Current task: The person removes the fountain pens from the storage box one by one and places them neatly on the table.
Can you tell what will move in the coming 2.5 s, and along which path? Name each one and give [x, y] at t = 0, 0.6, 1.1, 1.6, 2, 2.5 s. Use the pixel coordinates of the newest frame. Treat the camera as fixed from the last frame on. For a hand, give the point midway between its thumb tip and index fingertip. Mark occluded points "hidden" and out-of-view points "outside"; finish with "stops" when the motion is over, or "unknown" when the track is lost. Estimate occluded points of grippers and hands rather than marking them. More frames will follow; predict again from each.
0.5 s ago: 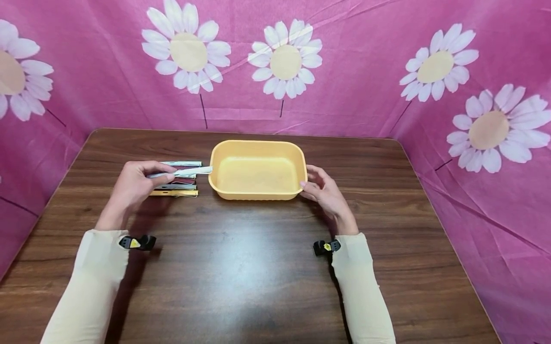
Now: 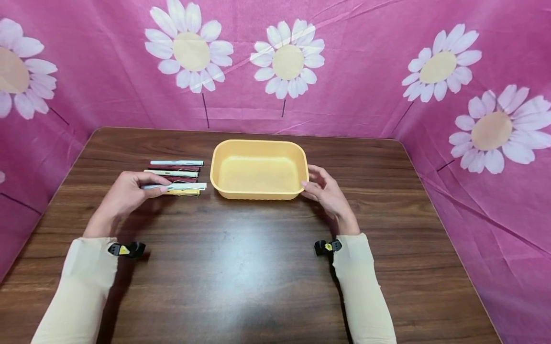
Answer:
white fountain pen: [174, 186] [173, 195] stops
left hand: [170, 186] [167, 196] stops

